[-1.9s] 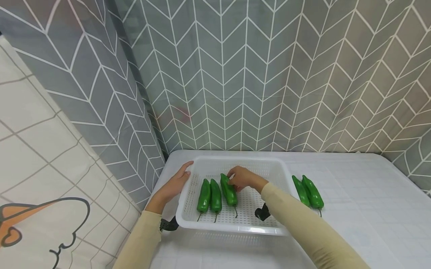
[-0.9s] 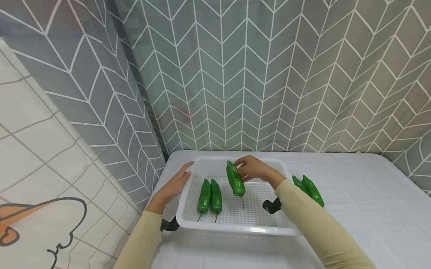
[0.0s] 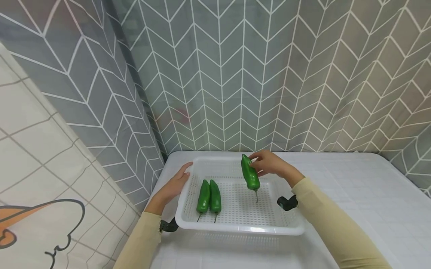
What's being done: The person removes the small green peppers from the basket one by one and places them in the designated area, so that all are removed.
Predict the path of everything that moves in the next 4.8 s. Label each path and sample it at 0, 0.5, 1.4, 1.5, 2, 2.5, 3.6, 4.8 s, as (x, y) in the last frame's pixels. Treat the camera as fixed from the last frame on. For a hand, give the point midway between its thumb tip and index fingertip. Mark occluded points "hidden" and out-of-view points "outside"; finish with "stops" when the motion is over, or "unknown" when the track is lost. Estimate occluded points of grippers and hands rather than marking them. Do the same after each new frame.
green pepper: (250, 173) (259, 171) (275, 170) (277, 169) (288, 170) (297, 172) (315, 181) (330, 191)
right hand: (248, 164) (258, 162) (275, 158) (277, 159) (287, 158) (297, 161) (318, 173) (330, 183)

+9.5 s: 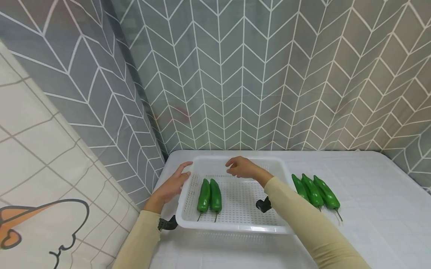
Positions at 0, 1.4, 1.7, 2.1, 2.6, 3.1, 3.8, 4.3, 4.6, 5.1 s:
green pepper: (215, 196) (215, 196) (216, 195) (218, 195) (222, 188) (227, 179) (239, 173) (246, 169) (252, 167) (260, 166)
right hand: (225, 171) (215, 189) (215, 190) (215, 188) (218, 180) (223, 171) (235, 163) (242, 159) (249, 156) (257, 156)

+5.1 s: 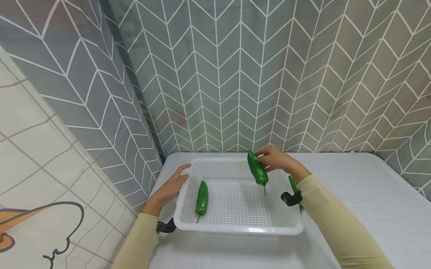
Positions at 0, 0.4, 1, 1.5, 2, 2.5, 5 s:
green pepper: (257, 168) (264, 167) (279, 168) (287, 169) (296, 169) (307, 174) hidden
right hand: (254, 158) (262, 157) (277, 157) (286, 159) (295, 158) (309, 163) unknown

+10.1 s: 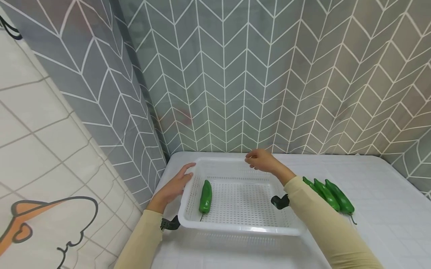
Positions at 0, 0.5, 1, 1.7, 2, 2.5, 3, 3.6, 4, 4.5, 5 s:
green pepper: (206, 197) (206, 197) (206, 197) (206, 197) (206, 197) (206, 197) (206, 197) (207, 197) (209, 197) (215, 192) (225, 188)
right hand: (245, 159) (236, 165) (228, 171) (219, 179) (214, 183) (210, 188) (208, 193) (207, 193) (207, 191) (212, 184) (222, 179)

